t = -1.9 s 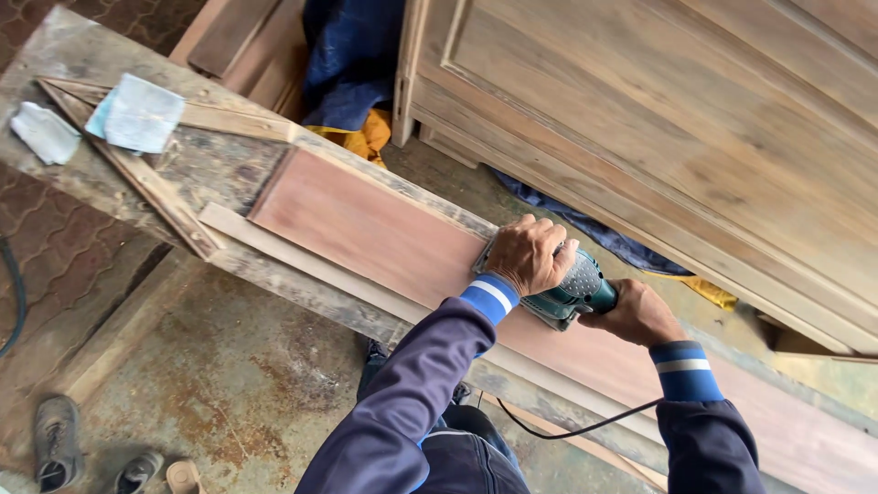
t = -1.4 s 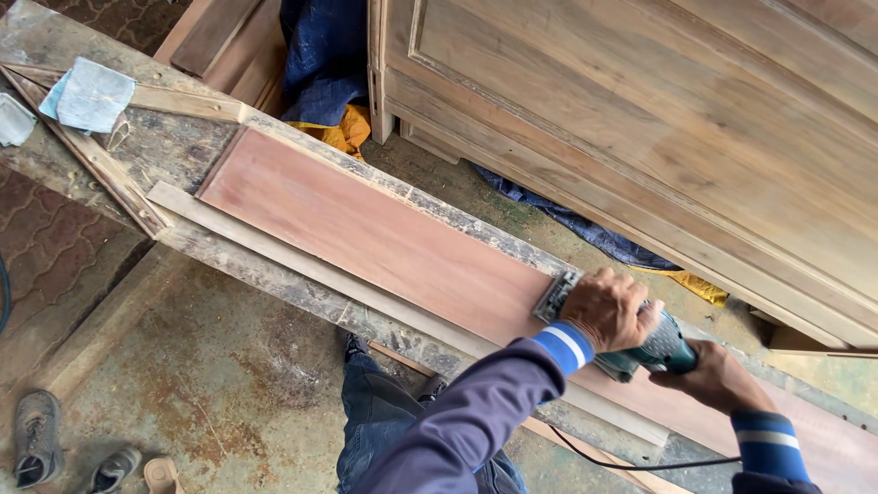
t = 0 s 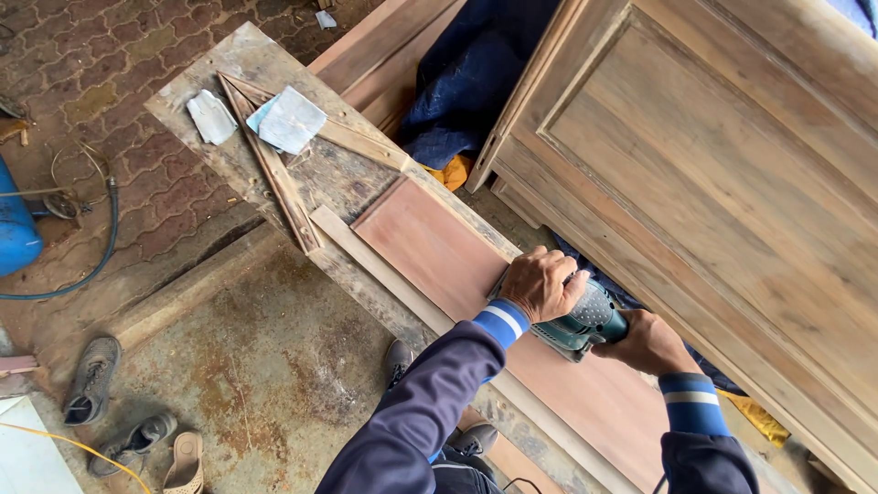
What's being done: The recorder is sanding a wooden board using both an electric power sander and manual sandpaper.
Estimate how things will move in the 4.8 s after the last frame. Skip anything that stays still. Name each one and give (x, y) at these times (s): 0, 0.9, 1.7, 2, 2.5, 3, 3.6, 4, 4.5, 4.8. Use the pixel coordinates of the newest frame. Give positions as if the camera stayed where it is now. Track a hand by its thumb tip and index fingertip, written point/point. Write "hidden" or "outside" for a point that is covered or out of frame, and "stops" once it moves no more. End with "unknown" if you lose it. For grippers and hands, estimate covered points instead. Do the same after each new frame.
teal electric power sander: (573, 316) (471, 203) (526, 258) (524, 266) (444, 187) (466, 208) (619, 346) (643, 382) (534, 302) (459, 244)
left hand: (584, 273)/(565, 276) (482, 138)/(461, 169) (536, 192)/(515, 223) (532, 199)/(516, 229) (445, 121)/(431, 150) (470, 142)/(455, 171) (639, 280)/(616, 303) (674, 328)/(650, 338) (545, 238)/(527, 256) (464, 179)/(450, 204)
right hand: (595, 351)/(606, 329) (487, 237)/(504, 226) (539, 294)/(558, 286) (539, 304)/(560, 298) (458, 223)/(483, 211) (480, 246)/(501, 235) (629, 386)/(650, 382) (657, 424)/(679, 421) (546, 336)/(567, 327) (474, 278)/(491, 266)

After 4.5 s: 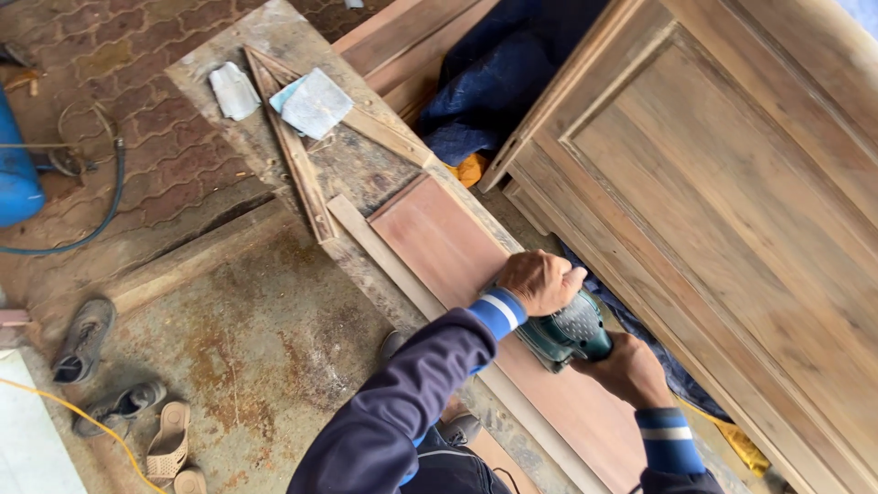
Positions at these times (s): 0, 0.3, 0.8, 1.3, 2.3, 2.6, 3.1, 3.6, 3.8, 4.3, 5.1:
teal electric power sander: (564, 328) (493, 263) (445, 217) (517, 291) (614, 414) (547, 355) (456, 281) (415, 237) (435, 258) (559, 409) (659, 493)
left hand: (583, 267)/(561, 281) (506, 199)/(487, 221) (452, 153)/(438, 172) (531, 230)/(510, 247) (641, 367)/(612, 388) (563, 302)/(541, 321) (464, 225)/(451, 238) (420, 174)/(405, 194) (440, 196)/(422, 221) (575, 353)/(546, 372) (691, 452)/(660, 455)
right hand: (573, 362)/(592, 354) (505, 299)/(522, 287) (460, 256)/(481, 242) (527, 328)/(544, 318) (623, 460)/(642, 450) (556, 396)/(572, 380) (466, 318)/(486, 305) (429, 276)/(453, 261) (447, 298)/(465, 282) (570, 446)/(584, 427) outside

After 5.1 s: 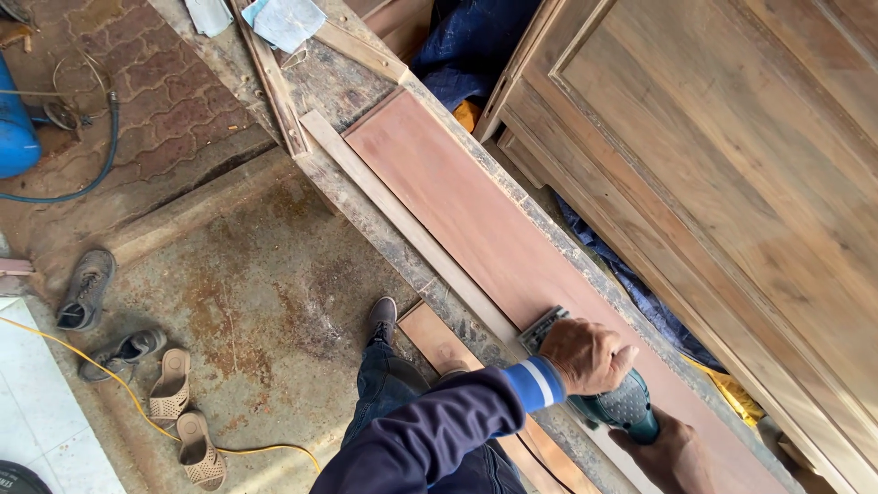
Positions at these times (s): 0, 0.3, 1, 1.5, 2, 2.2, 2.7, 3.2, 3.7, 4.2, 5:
teal electric power sander: (608, 397) (541, 329) (420, 224) (362, 133) (424, 198) (451, 236) (371, 131) (402, 133) (460, 194) (363, 102) (437, 126)
left hand: (634, 346)/(607, 355) (558, 271)/(534, 293) (432, 162)/(416, 181) (373, 53)/(353, 94) (442, 129)/(420, 161) (470, 168)/(451, 193) (379, 57)/(362, 89) (407, 60)/(393, 94) (473, 114)/(460, 143) (365, 18)/(355, 51) (455, 48)/(443, 77)
right hand: (610, 434)/(629, 414) (547, 366)/(568, 352) (430, 259)/(455, 251) (368, 169)/(395, 161) (427, 235)/(449, 228) (460, 277)/(478, 272) (380, 165)/(401, 154) (408, 167)/(424, 158) (468, 232)/(493, 230) (377, 142)/(399, 129) (445, 162)/(462, 164)

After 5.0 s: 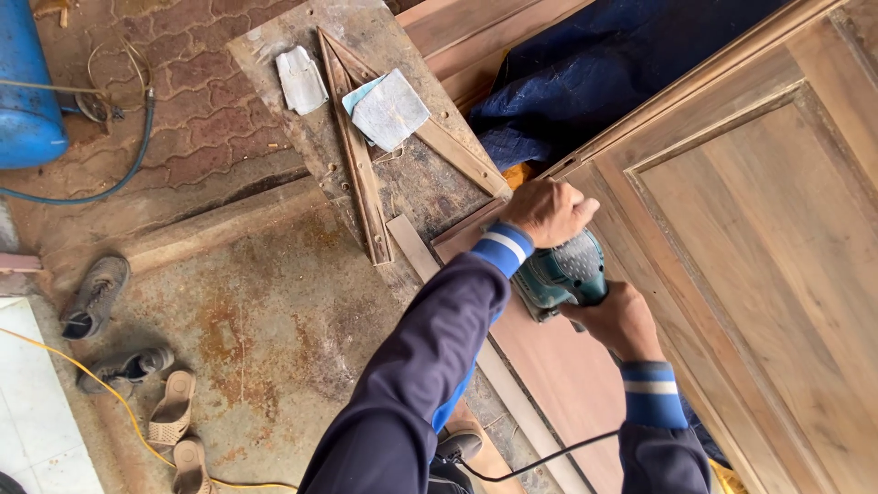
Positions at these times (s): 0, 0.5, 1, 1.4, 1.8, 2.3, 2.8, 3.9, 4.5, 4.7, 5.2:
teal electric power sander: (558, 268) (534, 213) (588, 309) (665, 430) outside (692, 487) (573, 345) (492, 269) (590, 425) (629, 487) outside
left hand: (595, 199)/(570, 216) (567, 141)/(541, 162) (629, 245)/(598, 255) (718, 375)/(684, 383) outside (762, 467)/(712, 465) (615, 295)/(580, 300) (518, 205)/(495, 218) (635, 380)/(599, 389) (690, 456)/(645, 459) outside
right hand: (563, 308)/(578, 310) (539, 258)/(563, 250) (590, 352)/(605, 352) (664, 470)/(679, 474) outside outside (574, 383)/(591, 372) (504, 310)/(519, 293) (591, 463)/(608, 450) outside outside

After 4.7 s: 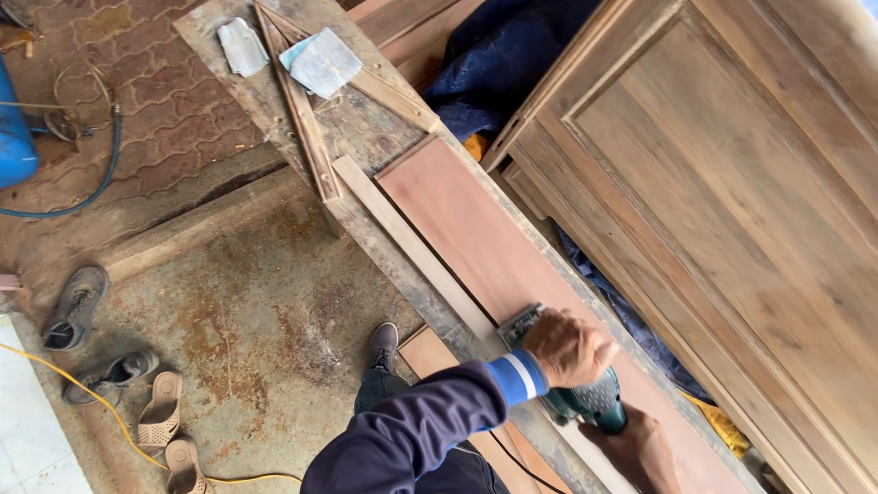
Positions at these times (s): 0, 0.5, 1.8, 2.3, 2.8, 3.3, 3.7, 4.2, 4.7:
teal electric power sander: (578, 388) (637, 457) (406, 180) (476, 234) (585, 359) (600, 376) (508, 274) (452, 151) (542, 223)
left hand: (619, 342)/(585, 355) (693, 435)/(656, 432) (418, 113)/(401, 139) (497, 174)/(477, 191) (624, 314)/(587, 334) (639, 333)/(603, 347) (530, 216)/(507, 235) (474, 81)/(455, 105) (571, 162)/(549, 177)
right hand: (584, 427)/(599, 418) outside/(656, 488) (419, 218)/(440, 202) (484, 269)/(502, 249) (590, 401)/(611, 396) (608, 420)/(626, 412) (517, 311)/(534, 299) (463, 181)/(477, 178) (547, 257)/(560, 255)

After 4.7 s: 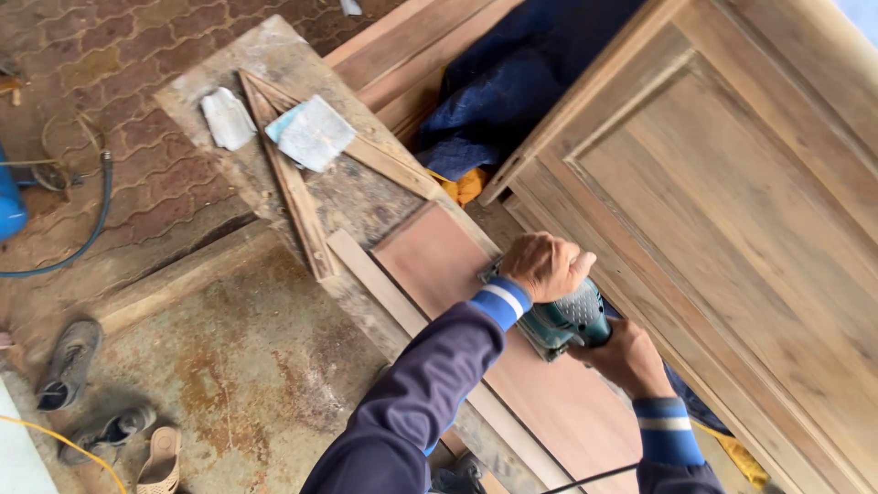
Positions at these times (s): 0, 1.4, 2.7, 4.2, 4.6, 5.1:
teal electric power sander: (564, 313) (652, 448) outside outside outside outside
left hand: (594, 255)/(568, 264) (698, 411)/(663, 413) outside outside outside outside
right hand: (571, 349)/(584, 342) (652, 481)/(673, 470) outside outside outside outside

